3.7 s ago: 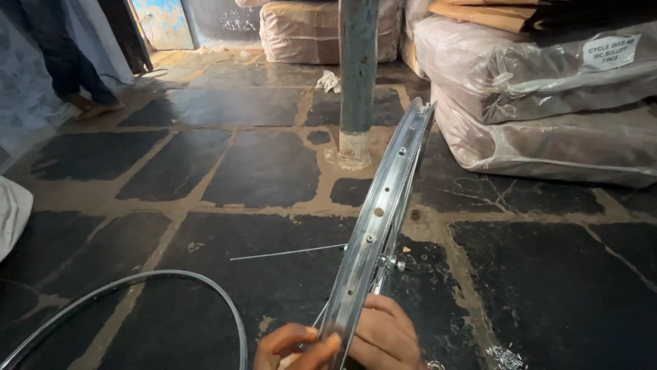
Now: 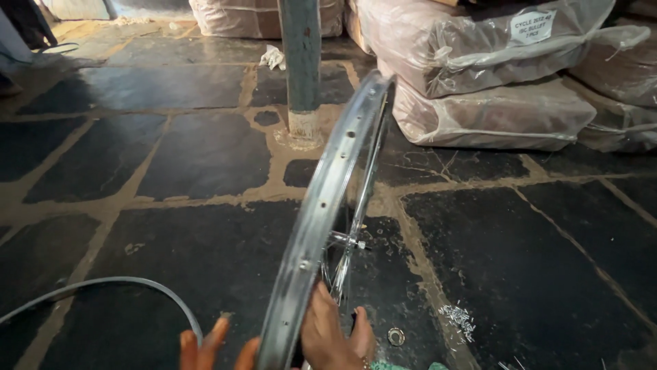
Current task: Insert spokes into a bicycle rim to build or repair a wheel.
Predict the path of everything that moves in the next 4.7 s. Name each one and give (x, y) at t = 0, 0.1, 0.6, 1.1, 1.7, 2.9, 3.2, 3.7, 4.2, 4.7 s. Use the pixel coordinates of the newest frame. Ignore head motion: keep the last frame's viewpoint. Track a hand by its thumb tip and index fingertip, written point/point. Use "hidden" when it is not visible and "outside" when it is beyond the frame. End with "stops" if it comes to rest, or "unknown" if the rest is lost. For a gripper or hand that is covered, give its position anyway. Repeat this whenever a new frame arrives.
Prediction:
silver bicycle wheel with hub and spokes: (331, 226) (332, 225) (322, 220) (311, 216) (303, 211) (296, 223) (292, 223) (319, 225) (317, 231) (321, 230)
right hand: (302, 300)/(292, 279) (294, 297)/(289, 281) (286, 189)/(298, 187) (297, 319)/(303, 293) (327, 320)/(308, 285) (305, 307)/(303, 286) (310, 306)/(307, 299) (313, 287)/(305, 284) (300, 314)/(309, 299) (318, 302)/(322, 275)

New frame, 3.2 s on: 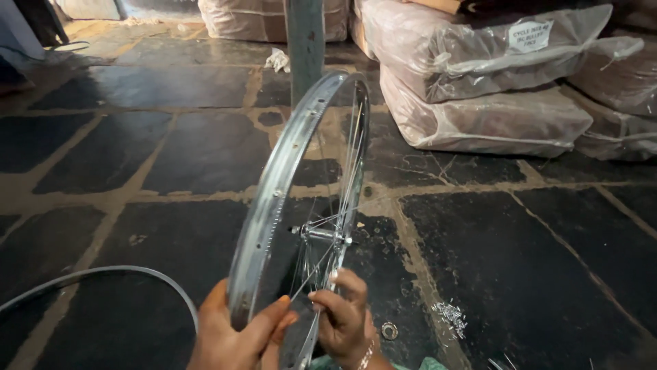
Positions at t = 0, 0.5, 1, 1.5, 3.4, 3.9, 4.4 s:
silver bicycle wheel with hub and spokes: (298, 221) (323, 224) (320, 228) (324, 228) hidden hidden (305, 230)
left hand: (282, 320)/(279, 302) (282, 328)/(284, 291) (282, 333)/(301, 297) (292, 334)/(305, 304) unknown
right hand: (312, 302)/(309, 295) (315, 283)/(307, 280) (302, 308)/(311, 294) (319, 297)/(324, 272) (446, 332)/(448, 328) (452, 317)/(458, 318) (385, 308)/(366, 302)

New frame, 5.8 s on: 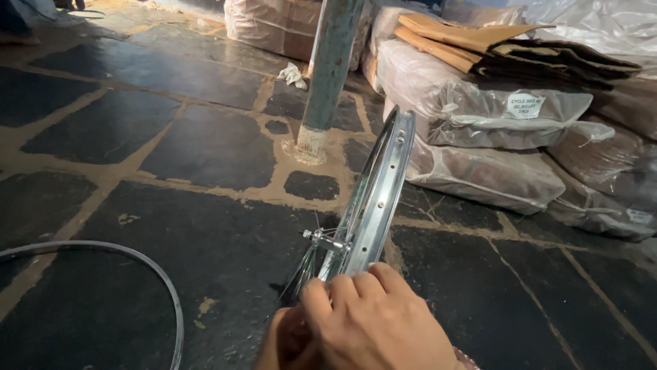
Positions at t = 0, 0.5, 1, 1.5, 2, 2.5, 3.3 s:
silver bicycle wheel with hub and spokes: hidden (369, 221) (357, 225) (329, 239) (317, 233) (324, 231) (360, 237)
right hand: (328, 307)/(337, 297) (324, 310)/(330, 303) (342, 322)/(324, 313) (321, 306)/(316, 309) (328, 309)/(320, 311) (323, 314)/(317, 317) (326, 330)/(333, 313)

